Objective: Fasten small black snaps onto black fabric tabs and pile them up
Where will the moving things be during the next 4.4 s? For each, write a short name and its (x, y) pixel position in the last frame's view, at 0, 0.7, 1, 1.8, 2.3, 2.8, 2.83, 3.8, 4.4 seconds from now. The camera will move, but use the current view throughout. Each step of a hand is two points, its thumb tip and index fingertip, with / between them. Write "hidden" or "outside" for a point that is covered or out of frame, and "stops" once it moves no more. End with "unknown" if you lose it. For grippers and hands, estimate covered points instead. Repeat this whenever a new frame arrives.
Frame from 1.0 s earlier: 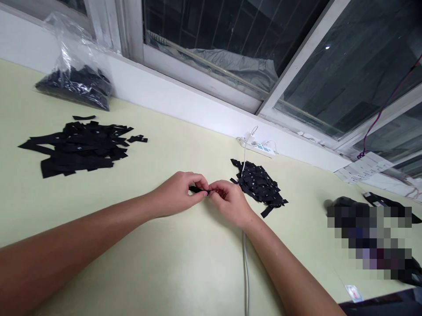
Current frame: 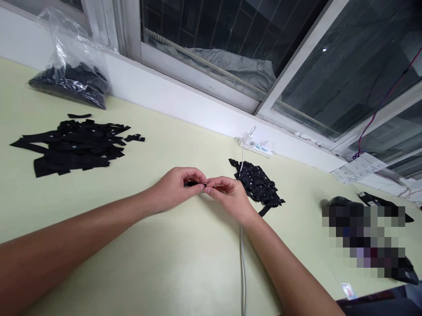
black fabric tab: (197, 184) (202, 184) (202, 184) (205, 184) (218, 171) (214, 175) (215, 175) (202, 217) (207, 192)
left hand: (209, 187)/(207, 186) (206, 185)/(205, 185) (206, 184)/(205, 185) (206, 185)/(204, 185) (203, 191)/(208, 193) (197, 185)/(196, 189) (197, 185)/(196, 189) (210, 182)/(207, 183) (218, 188)/(212, 187)
right hand: (206, 189)/(207, 188) (208, 187)/(206, 187) (207, 188)/(207, 187) (208, 185)/(208, 186) (226, 174)/(227, 174) (221, 177)/(222, 177) (221, 177)/(222, 177) (213, 211)/(210, 208) (215, 189)/(213, 188)

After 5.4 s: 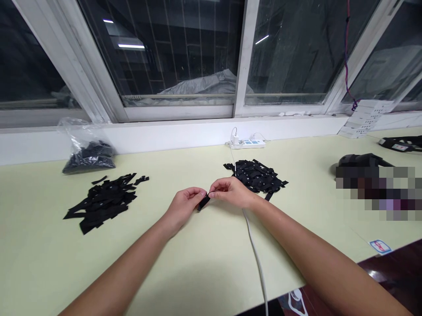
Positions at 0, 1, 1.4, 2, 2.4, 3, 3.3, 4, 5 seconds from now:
black fabric tab: (204, 202) (206, 201) (208, 196) (212, 189) (212, 189) (213, 189) (213, 187) (237, 171) hidden
right hand: (210, 197)/(210, 196) (208, 198)/(209, 197) (209, 196)/(211, 195) (208, 193)/(209, 195) (208, 193)/(209, 196) (209, 194)/(211, 196) (209, 192)/(210, 193) (236, 173)/(232, 174) (267, 155)/(266, 155)

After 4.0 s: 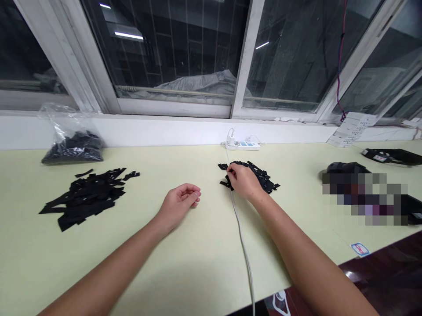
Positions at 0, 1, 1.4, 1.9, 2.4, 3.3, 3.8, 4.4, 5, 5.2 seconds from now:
black fabric tab: hidden hidden hidden hidden hidden hidden hidden (139, 174) (194, 187) (195, 186)
left hand: (202, 192)/(200, 193) (198, 191)/(197, 192) (191, 189)/(192, 189) (194, 191)/(195, 193) (194, 192)/(196, 194) (184, 180)/(172, 189) (117, 175)/(105, 182) (142, 172)/(143, 174) (196, 188)/(193, 191) (196, 189)/(193, 191)
right hand: (230, 174)/(226, 175) (261, 158)/(260, 158) (245, 168)/(244, 170) (240, 172)/(236, 174) (241, 173)/(237, 176) (214, 178)/(228, 186) (213, 185)/(225, 189) (211, 185)/(223, 190) (196, 194)/(198, 197) (201, 191)/(206, 195)

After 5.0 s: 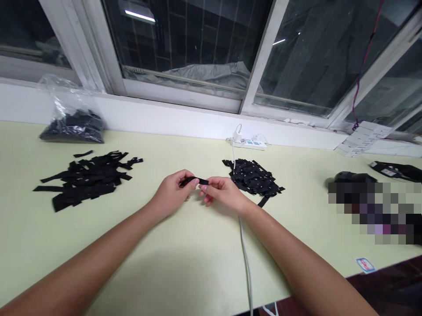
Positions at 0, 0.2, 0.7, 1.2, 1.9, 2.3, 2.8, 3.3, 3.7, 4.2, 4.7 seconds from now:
black fabric tab: (198, 181) (199, 180) (201, 181) (210, 191) (205, 187) (202, 190) (200, 190) (199, 189) (201, 189) (202, 188) (207, 183)
left hand: (200, 181)/(196, 184) (200, 183)/(196, 184) (198, 184)/(202, 182) (199, 188)/(205, 188) (201, 189)/(205, 190) (199, 193)/(206, 193) (197, 193)/(201, 195) (197, 189)/(202, 189) (199, 187)/(202, 189) (200, 188)/(203, 189) (200, 185)/(199, 185)
right hand: (200, 188)/(201, 192) (206, 186)/(210, 191) (212, 185)/(213, 187) (209, 180)/(205, 189) (202, 188)/(204, 191) (201, 189)/(199, 193) (200, 193)/(194, 195) (200, 190)/(198, 193) (203, 189)/(201, 193) (203, 191)/(204, 196) (207, 185)/(204, 188)

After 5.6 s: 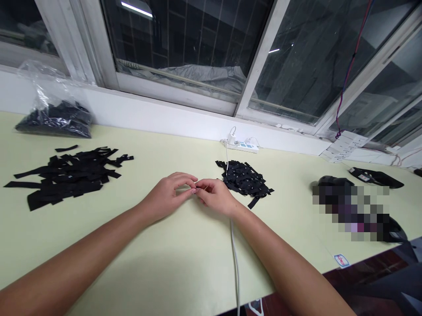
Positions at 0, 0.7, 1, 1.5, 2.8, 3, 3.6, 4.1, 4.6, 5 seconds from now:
left hand: (196, 189)/(197, 191) (193, 188)/(195, 187) (193, 188)/(195, 187) (191, 186)/(192, 184) (193, 186)/(195, 189) (194, 186)/(195, 190) (189, 180)/(187, 179) (194, 188)/(194, 190) stops
right hand: (195, 190)/(192, 194) (197, 192)/(192, 197) (197, 192)/(191, 198) (198, 190)/(195, 192) (195, 188)/(193, 188) (194, 188)/(192, 187) (202, 183)/(199, 183) (197, 190)/(190, 194) (196, 191)/(189, 194) (198, 187)/(194, 188)

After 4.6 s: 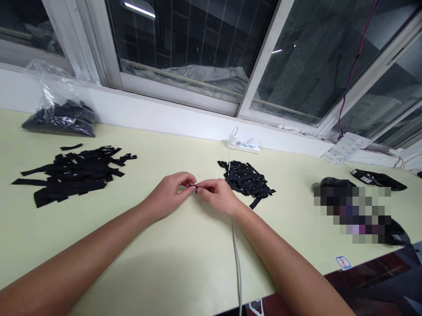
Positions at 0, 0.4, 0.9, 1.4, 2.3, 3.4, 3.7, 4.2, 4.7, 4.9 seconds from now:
small black snap: (196, 192) (196, 192) (196, 192) (196, 192) (196, 192) (195, 191) (213, 173) (198, 185) hidden hidden
left hand: (196, 187)/(196, 187) (196, 186)/(196, 188) (196, 188)/(194, 191) (199, 189)/(194, 191) (193, 184)/(193, 186) (187, 176)/(187, 178) (191, 183)/(195, 187) (194, 187)/(198, 192) (195, 188)/(197, 190) (196, 190)/(196, 192)
right hand: (198, 190)/(192, 193) (201, 186)/(197, 188) (200, 187)/(197, 189) (201, 188)/(195, 189) (199, 189)/(197, 188) (198, 192)/(197, 194) (212, 175)/(212, 177) (202, 186)/(198, 187) (200, 190)/(197, 190) (199, 191)/(196, 191)

